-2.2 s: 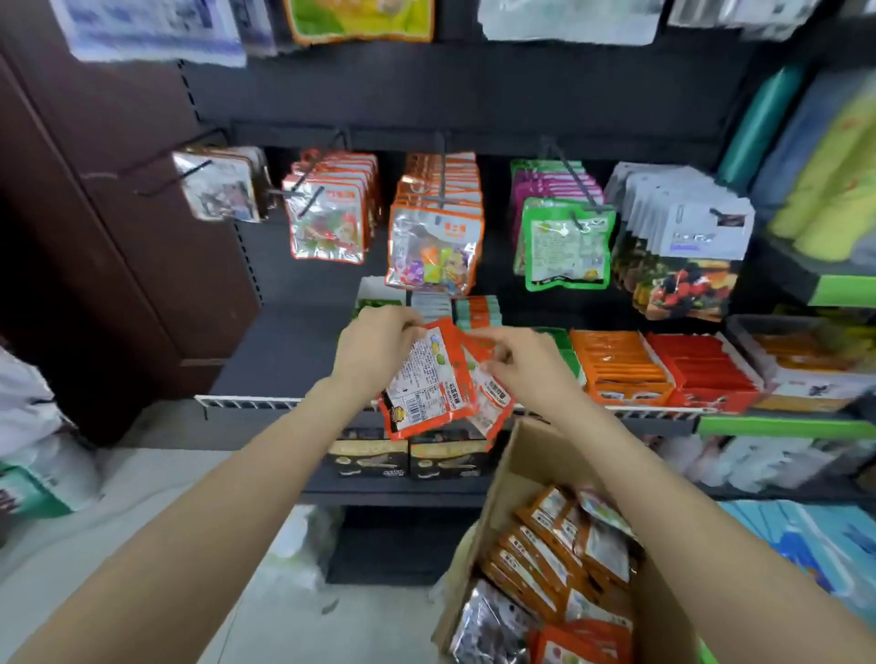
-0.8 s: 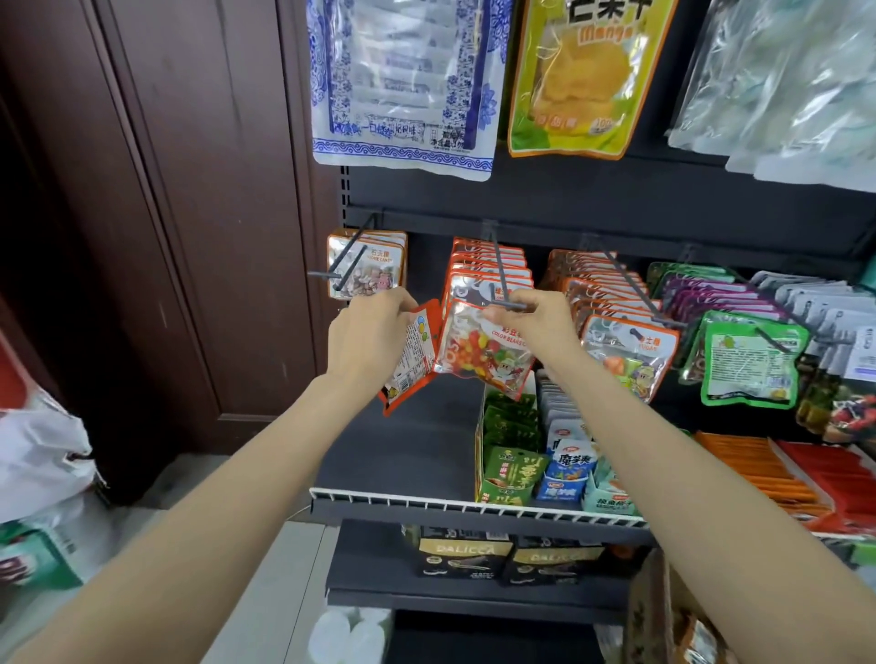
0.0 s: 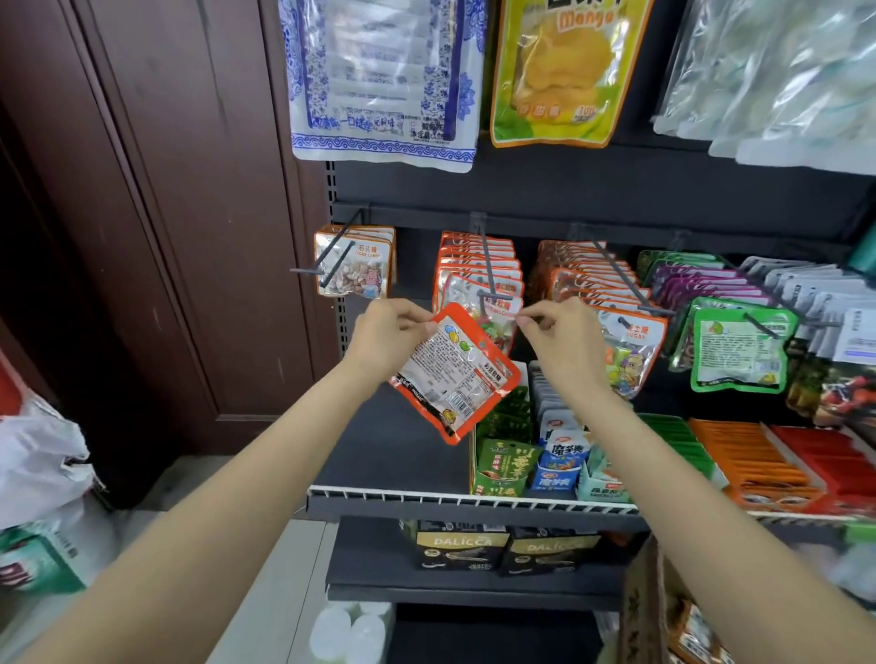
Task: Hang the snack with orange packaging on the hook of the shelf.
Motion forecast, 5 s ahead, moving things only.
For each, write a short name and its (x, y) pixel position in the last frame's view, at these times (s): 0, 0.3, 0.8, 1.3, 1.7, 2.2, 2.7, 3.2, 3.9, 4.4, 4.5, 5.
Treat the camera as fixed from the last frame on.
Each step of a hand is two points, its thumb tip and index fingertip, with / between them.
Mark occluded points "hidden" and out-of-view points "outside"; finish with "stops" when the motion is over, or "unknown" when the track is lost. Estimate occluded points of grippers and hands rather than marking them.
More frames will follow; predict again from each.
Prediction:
orange-edged colorful candy packet: (456, 372) (484, 391) (490, 372) (476, 346) (485, 344) (484, 328) (481, 327) (464, 321) stops
pink-edged pastel candy packet: hidden hidden hidden hidden hidden hidden hidden hidden (789, 602) (747, 468) (725, 448) (665, 404)
left hand: (435, 325)/(435, 323) (489, 349)/(490, 347) (472, 335)/(459, 309) (455, 307)/(447, 315) (461, 305)/(455, 306) (453, 296)/(449, 299) (448, 327)/(435, 318) (722, 600)/(727, 595) (760, 583)/(751, 585) (756, 484)/(732, 479) (770, 500)/(736, 485) (690, 408)/(666, 339)
right hand: (521, 312)/(514, 313) (503, 318)/(506, 353) (503, 351)/(506, 332) (489, 306)/(490, 298) (503, 304)/(498, 295) (503, 296)/(494, 288) (510, 326)/(508, 309) (731, 615)/(722, 606) (789, 596)/(794, 598) (737, 438)/(728, 471) (726, 459)/(721, 473) (693, 371)/(693, 346)

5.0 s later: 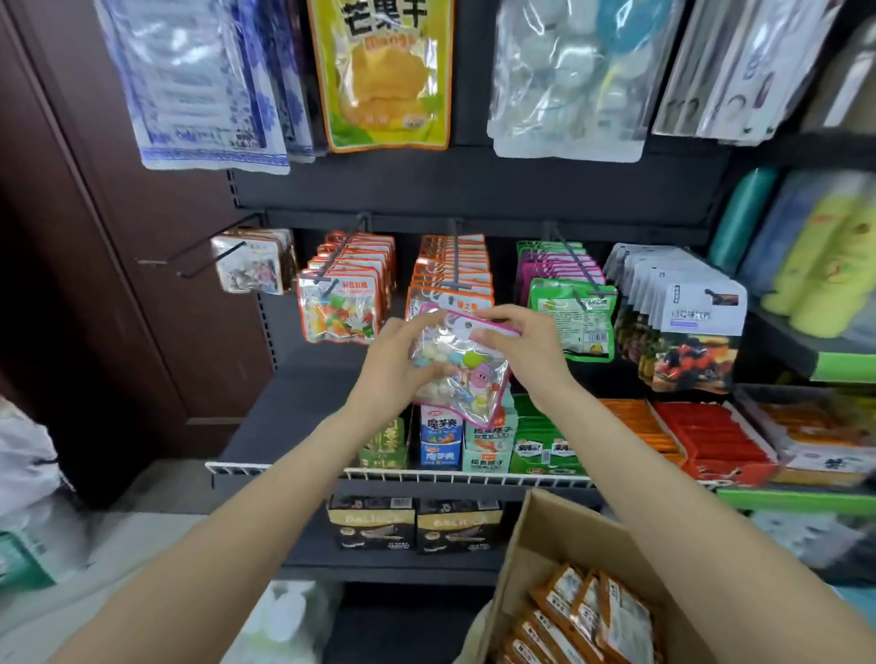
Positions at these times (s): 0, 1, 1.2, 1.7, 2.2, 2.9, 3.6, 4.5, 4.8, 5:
pink-edged pastel candy packet: (463, 366) (585, 343) (580, 338) (571, 318) (570, 326) stops
orange-edged fruit candy packet: hidden hidden hidden hidden hidden hidden (643, 531) (389, 361) (318, 339) (324, 332)
orange-edged colorful candy packet: hidden hidden hidden hidden hidden hidden (611, 555) (338, 362) (246, 346) (231, 336)
left hand: (462, 364)/(449, 307) (573, 344)/(558, 292) (569, 341)/(556, 290) (547, 341)/(550, 280) (570, 412)/(571, 388) outside (628, 570)/(587, 505) (364, 332)/(334, 363) (246, 299)/(225, 338) (211, 290)/(195, 335)
right hand: (472, 334)/(474, 313) (604, 330)/(605, 294) (600, 329)/(603, 293) (581, 332)/(594, 285) (603, 414)/(598, 389) outside (639, 541)/(654, 559) (402, 354)/(406, 318) (329, 331)/(337, 299) (331, 321)/(337, 289)

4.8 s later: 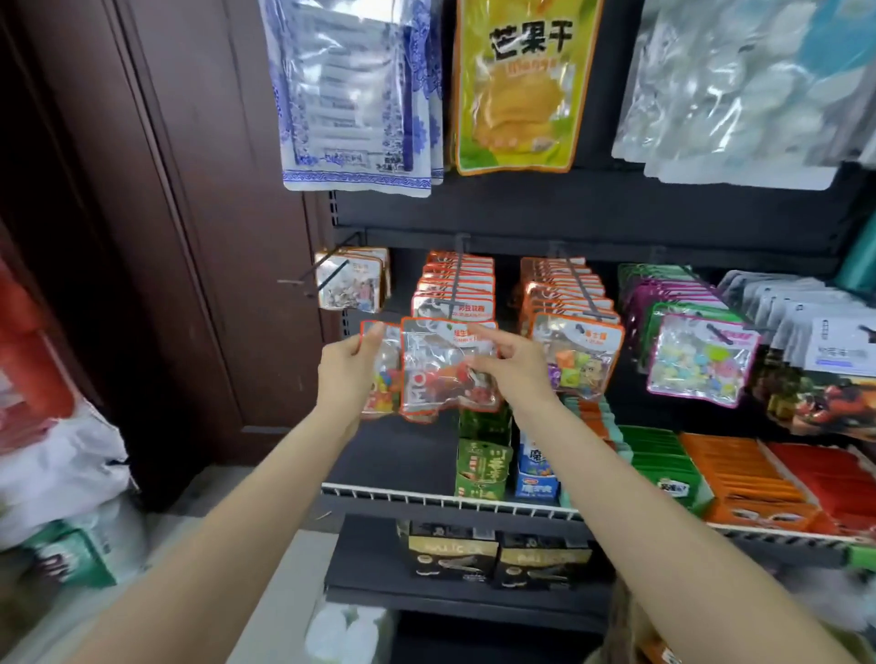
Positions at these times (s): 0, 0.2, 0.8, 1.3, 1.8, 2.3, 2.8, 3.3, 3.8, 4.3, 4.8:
orange-edged fruit candy packet: (449, 366) (450, 357) (451, 330) (444, 305) hidden hidden hidden hidden hidden hidden hidden
orange-edged colorful candy packet: (383, 371) (369, 360) (392, 357) (453, 363) (452, 359) (454, 342) (447, 337) stops
orange-edged fruit candy packet: outside outside outside outside outside outside outside outside outside outside (724, 523)
brown-edged stone candy packet: hidden hidden hidden hidden hidden hidden hidden hidden hidden outside (627, 501)
left hand: (385, 322)/(368, 362) (349, 312)/(335, 357) (365, 303)/(350, 344) (419, 316)/(414, 304) (416, 325)/(418, 304) (420, 320)/(420, 294) (555, 489)/(555, 480) outside outside (705, 648)/(696, 640) (626, 464)/(620, 458)
right hand: (466, 359)/(470, 324) (461, 347)/(466, 313) (461, 340)/(469, 307) (459, 344)/(459, 313) (468, 339)/(465, 308) (466, 345)/(466, 299) (592, 513)/(575, 494) outside outside (795, 663)/(774, 663) (737, 505)/(736, 483)

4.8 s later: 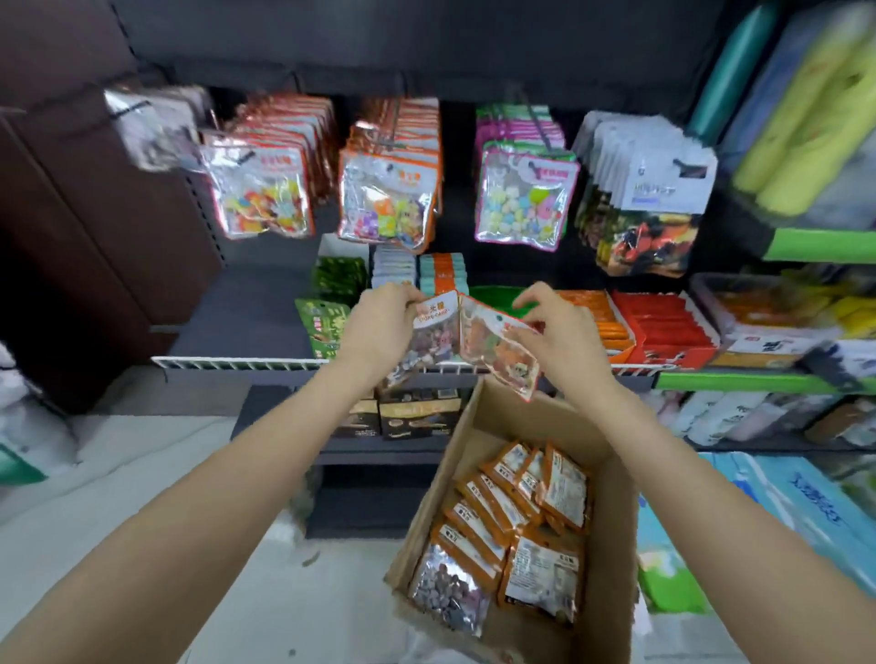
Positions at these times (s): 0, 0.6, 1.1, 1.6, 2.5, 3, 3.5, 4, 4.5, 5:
orange-edged fruit candy packet: (498, 345) (242, 232) (248, 203) (258, 199) stops
brown-edged stone candy packet: (426, 337) (146, 228) (118, 212) (127, 218) (90, 184) (139, 152) (158, 130) stops
left hand: (422, 302)/(425, 300) (127, 173)/(131, 177) (102, 157)/(104, 161) (116, 167)/(112, 168) (24, 150)/(27, 132) (94, 149)/(93, 102) (133, 143)/(124, 107) (230, 269)/(244, 264) (505, 450)/(519, 445) (527, 486)/(536, 463)
right hand: (510, 329)/(514, 310) (255, 189)/(250, 190) (256, 156)/(259, 159) (258, 164)/(271, 139) (102, 157)/(86, 124) (142, 164)/(138, 109) (166, 148)/(163, 99) (251, 278)/(251, 266) (542, 486)/(555, 471) (556, 500)/(557, 468)

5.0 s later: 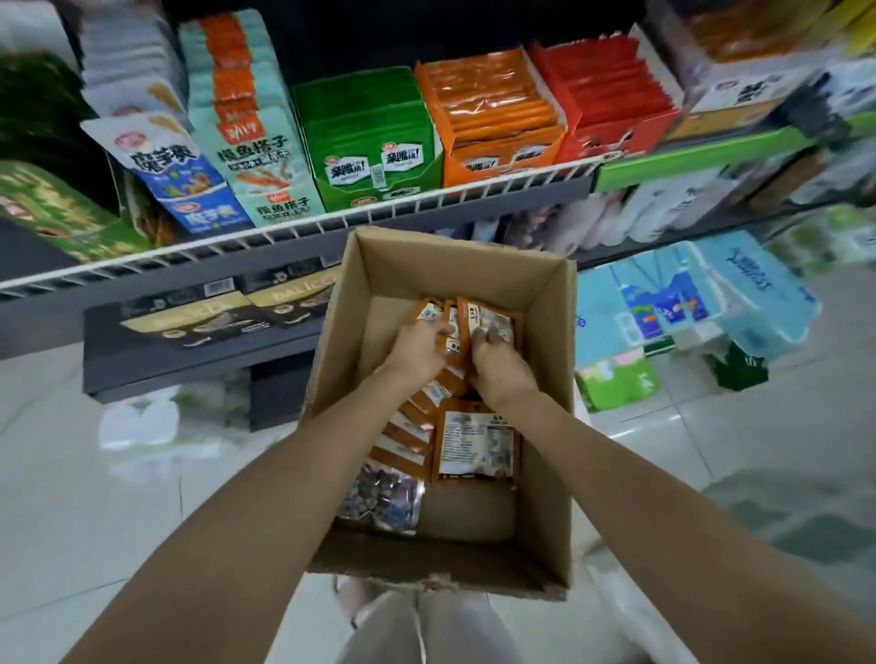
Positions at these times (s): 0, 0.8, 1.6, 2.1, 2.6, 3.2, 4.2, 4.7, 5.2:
brown-edged stone candy packet: (489, 330) (272, 161) outside outside outside hidden hidden hidden hidden
brown-edged stone candy packet: (446, 333) (139, 192) outside outside outside outside outside outside outside
left hand: (444, 360)/(454, 328) (23, 79)/(9, 129) unknown
right hand: (482, 364)/(481, 326) (272, 80)/(336, 147) unknown

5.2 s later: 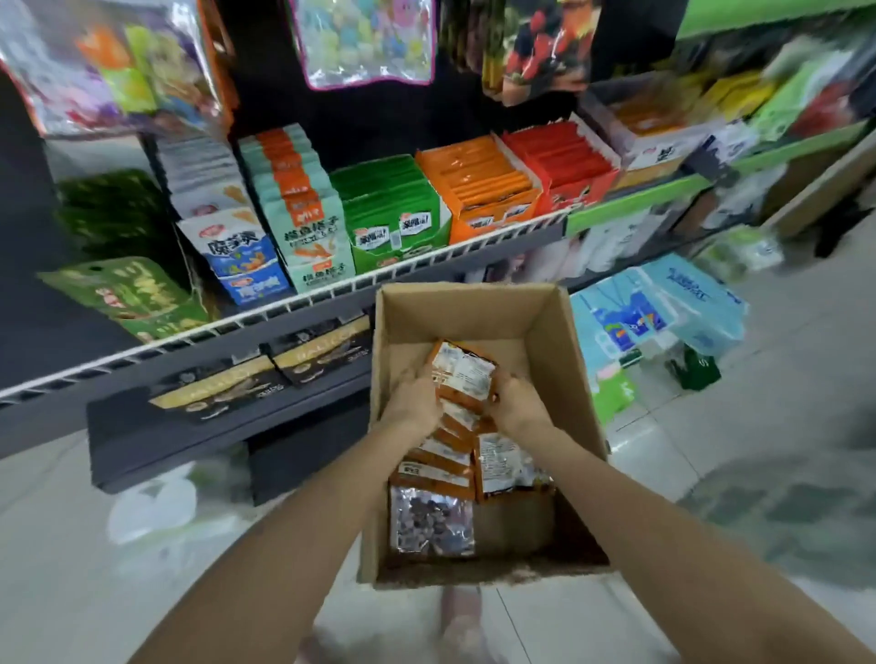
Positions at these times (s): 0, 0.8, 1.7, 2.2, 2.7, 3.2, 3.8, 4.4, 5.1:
brown-edged stone candy packet: (461, 371) (459, 367) (459, 259) outside outside outside outside outside outside
brown-edged stone candy packet: hidden (453, 420) (453, 308) outside outside outside outside outside outside
left hand: (441, 394)/(433, 365) (433, 385)/(432, 367) (417, 242)/(411, 248) outside unknown
right hand: (478, 399)/(487, 376) (461, 405)/(458, 389) (479, 278)/(481, 280) outside outside outside outside outside outside

